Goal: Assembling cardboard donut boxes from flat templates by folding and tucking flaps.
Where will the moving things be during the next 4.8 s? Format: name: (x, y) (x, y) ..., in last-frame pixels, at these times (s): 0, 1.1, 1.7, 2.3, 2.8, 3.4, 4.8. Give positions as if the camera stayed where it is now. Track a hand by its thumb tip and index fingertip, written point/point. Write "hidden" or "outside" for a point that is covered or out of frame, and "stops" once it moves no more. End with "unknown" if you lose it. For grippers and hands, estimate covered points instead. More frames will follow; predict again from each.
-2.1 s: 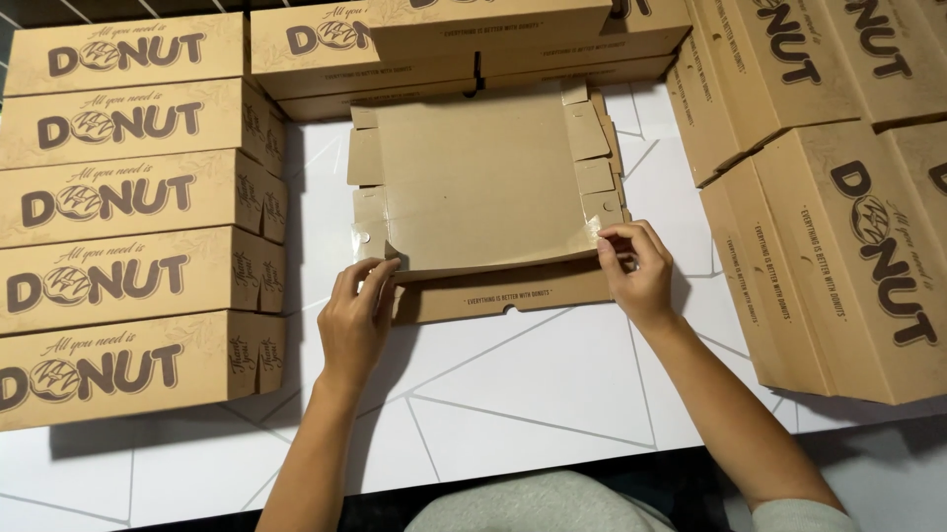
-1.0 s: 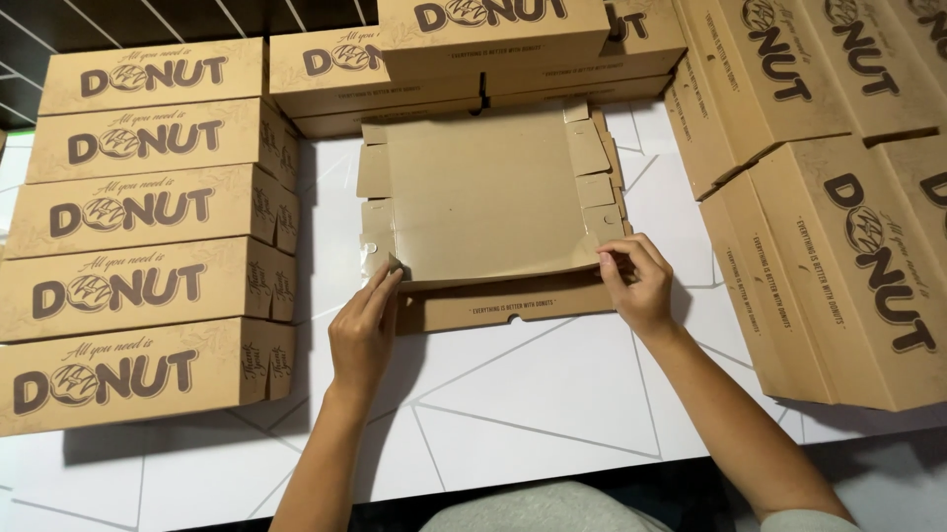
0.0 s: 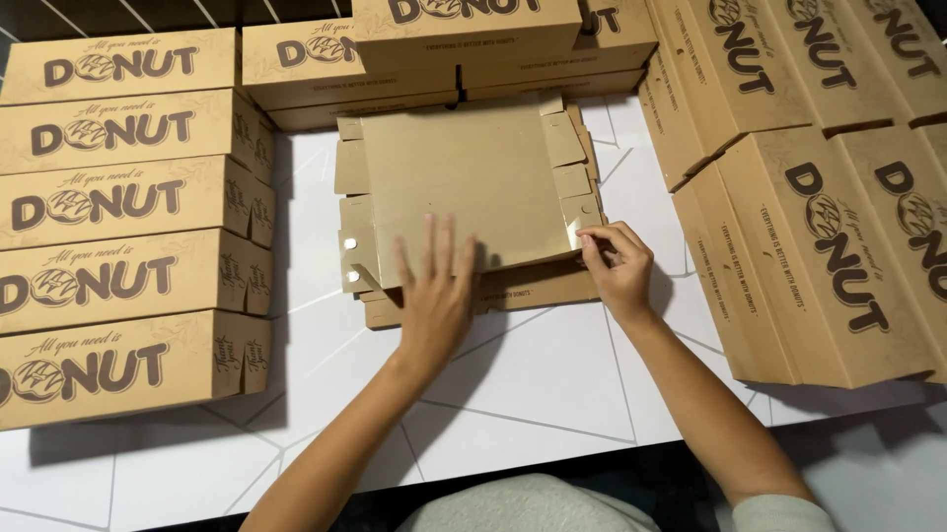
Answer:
left hand: (475, 276)/(476, 239) (568, 258)/(578, 228) (568, 257)/(569, 223) (563, 257)/(573, 235) (561, 258)/(574, 234) (562, 260)/(575, 231) (563, 265)/(579, 240)
right hand: (584, 236)/(577, 234) (611, 228)/(613, 240) (594, 233)/(588, 236) (600, 234)/(593, 243) stops

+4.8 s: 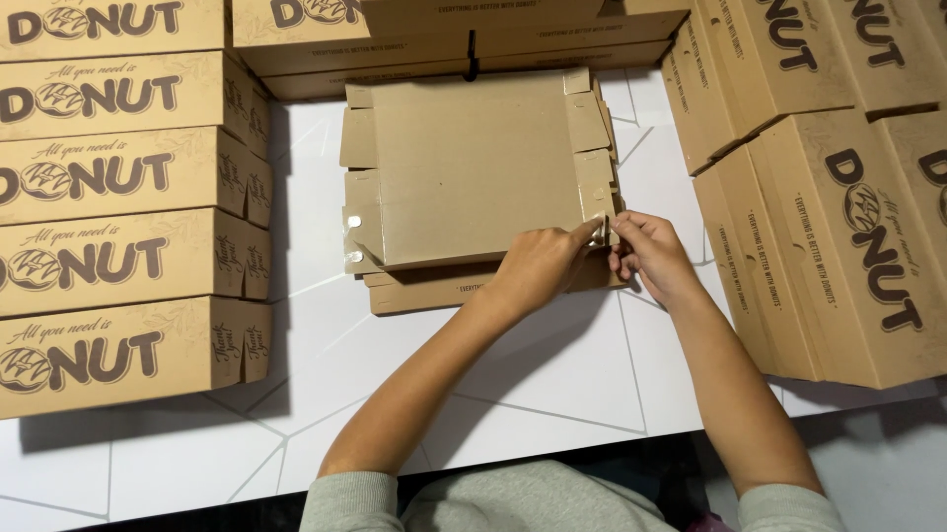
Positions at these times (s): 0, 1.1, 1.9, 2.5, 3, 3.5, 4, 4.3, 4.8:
brown cardboard donut box template: (473, 168) (474, 169) (476, 173) (480, 166) (483, 163) (484, 164) (481, 161) (482, 163) (455, 177)
left hand: (579, 250)/(596, 224) (576, 253)/(586, 241) (337, 235)/(345, 241) (377, 236)/(384, 259) (387, 245)/(400, 260) (388, 245)/(397, 257) (392, 244)/(398, 258) (399, 240)/(397, 252) (354, 251)/(344, 250)
right hand: (611, 221)/(608, 233) (595, 227)/(603, 250) (558, 227)/(572, 232) (414, 277)/(396, 255) (418, 271)/(399, 248) (417, 273)/(397, 251) (420, 274)/(397, 255) (419, 271)/(398, 257) (483, 258)/(475, 234)

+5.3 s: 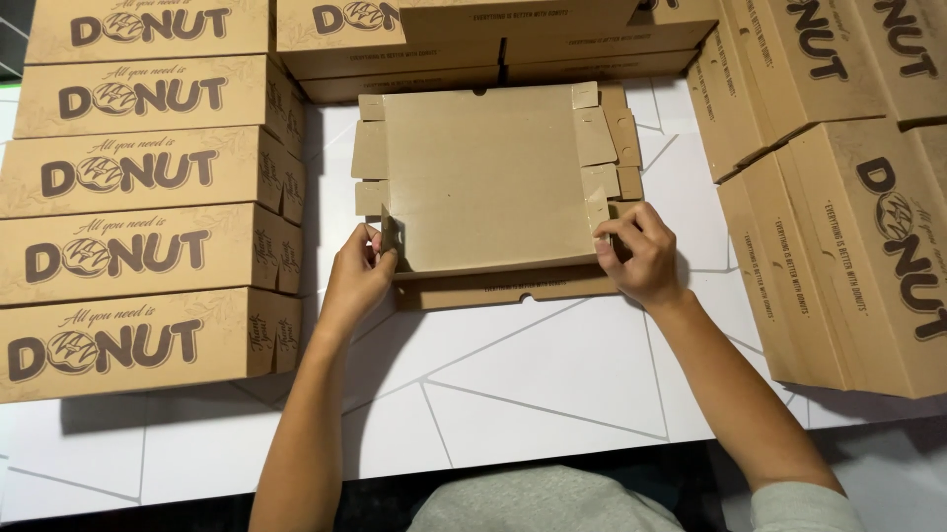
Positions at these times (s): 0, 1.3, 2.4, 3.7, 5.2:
brown cardboard donut box template: (485, 180) (494, 183) (497, 185) (513, 190) (510, 193)
left hand: (389, 257)/(382, 251) (399, 262)/(395, 258) (378, 191)/(412, 197) (417, 193)/(387, 174) (419, 173)/(414, 163)
right hand: (594, 240)/(602, 242) (613, 249)/(608, 191) (639, 175)/(623, 177) (602, 157)/(602, 162) (617, 163)/(608, 157)

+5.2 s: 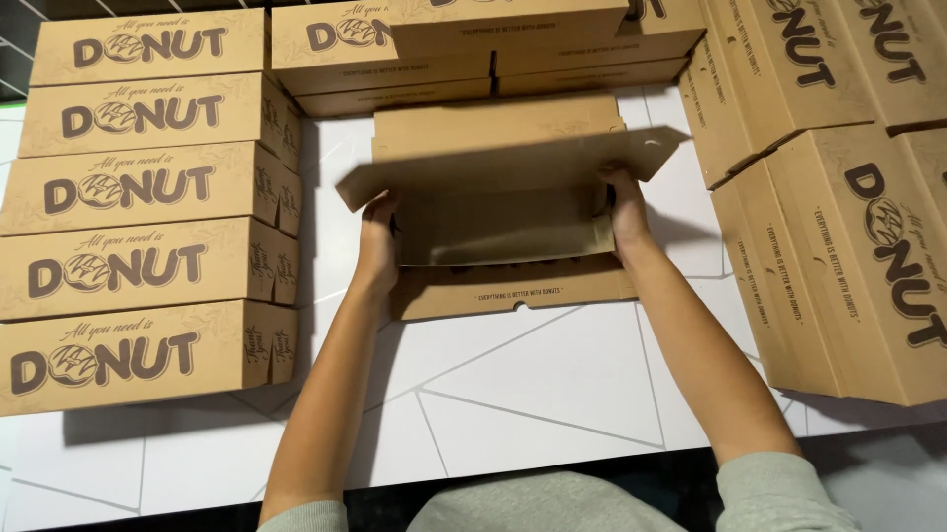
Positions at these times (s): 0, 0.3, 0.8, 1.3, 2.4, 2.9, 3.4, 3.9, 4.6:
brown cardboard donut box template: (503, 199) (502, 209) (500, 180) (478, 171) (445, 198) (444, 184) stops
left hand: (410, 182)/(407, 172) (405, 191)/(406, 191) (397, 191)/(411, 204) (368, 184)/(382, 198) (553, 190)/(544, 199) (546, 197)/(540, 199) (544, 214)/(544, 199) (545, 202)/(538, 206) (542, 205)/(540, 207)
right hand: (609, 168)/(601, 162) (581, 166)/(579, 172) (598, 165)/(598, 173) (578, 169)/(571, 175) (554, 210)/(535, 206) (549, 205)/(543, 190) (546, 205)/(548, 189) (547, 215)/(556, 193) (556, 203)/(555, 193)

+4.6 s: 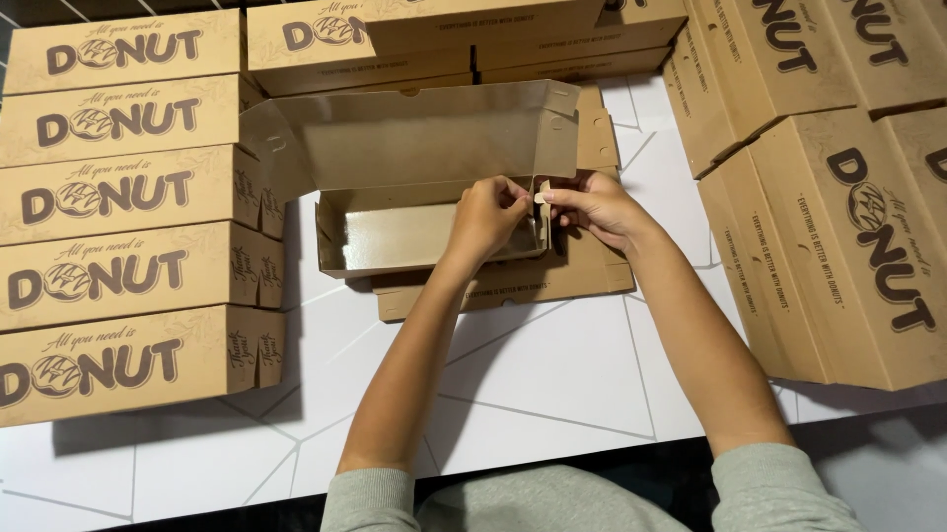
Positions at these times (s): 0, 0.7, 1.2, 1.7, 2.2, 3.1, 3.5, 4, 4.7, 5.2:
brown cardboard donut box template: (429, 185) (428, 185) (430, 181) (431, 180) (442, 181) (477, 168) (485, 172) (498, 169) (497, 181) (500, 177)
left hand: (527, 201)/(526, 202) (530, 203)/(526, 203) (532, 204)/(528, 203) (537, 203)/(535, 197) (552, 219)/(551, 202) (366, 172)/(349, 204) (369, 195)/(366, 194) (389, 213)/(383, 204) (380, 204)/(379, 205) (391, 206)/(381, 202)
right hand: (542, 198)/(542, 187) (544, 195)/(543, 185) (546, 190)/(540, 183) (547, 190)/(544, 180) (554, 179)/(549, 176) (567, 190)/(581, 174) (533, 174)/(561, 199) (407, 206)/(387, 181) (410, 213)/(384, 188) (443, 201)/(424, 173)

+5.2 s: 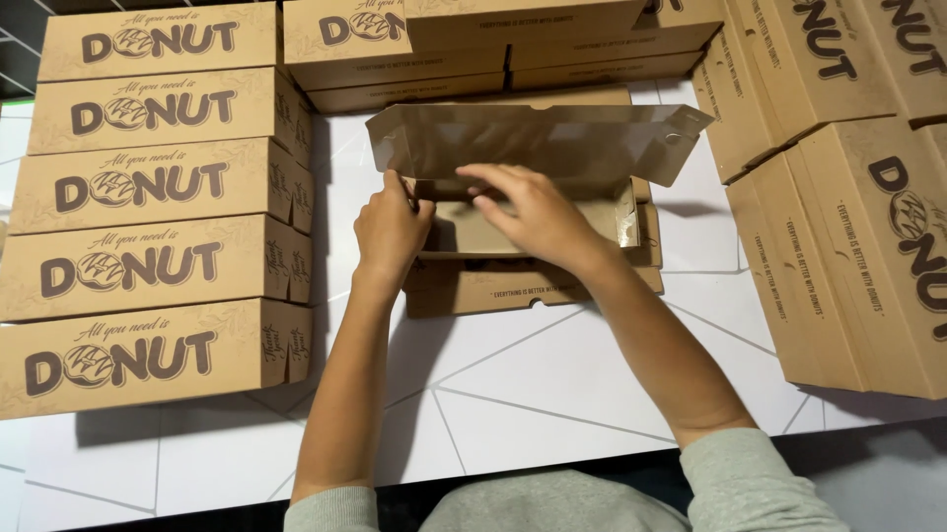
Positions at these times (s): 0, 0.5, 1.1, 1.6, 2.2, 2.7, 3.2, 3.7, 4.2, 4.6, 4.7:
brown cardboard donut box template: (530, 177) (519, 168) (412, 199) (404, 201) (403, 206) (402, 207) (404, 196) (403, 188) (403, 173) (449, 187) (486, 191)
left hand: (419, 204)/(409, 199) (425, 190)/(401, 186) (529, 198)/(513, 188) (519, 213)/(512, 211) (519, 214)/(518, 212) (518, 220)/(517, 217) (525, 213)/(524, 203) (530, 213)/(528, 203) (520, 211)/(522, 203) (511, 213)/(531, 177) (481, 206)/(504, 170)
right hand: (479, 200)/(460, 171) (652, 127)/(675, 102) (548, 213)/(543, 198) (550, 208)/(550, 195) (547, 207)/(547, 197) (536, 204)/(541, 198) (546, 208)/(543, 195) (529, 223)/(530, 209) (525, 231)/(529, 220) (577, 171)/(590, 179) (604, 157)/(616, 158)

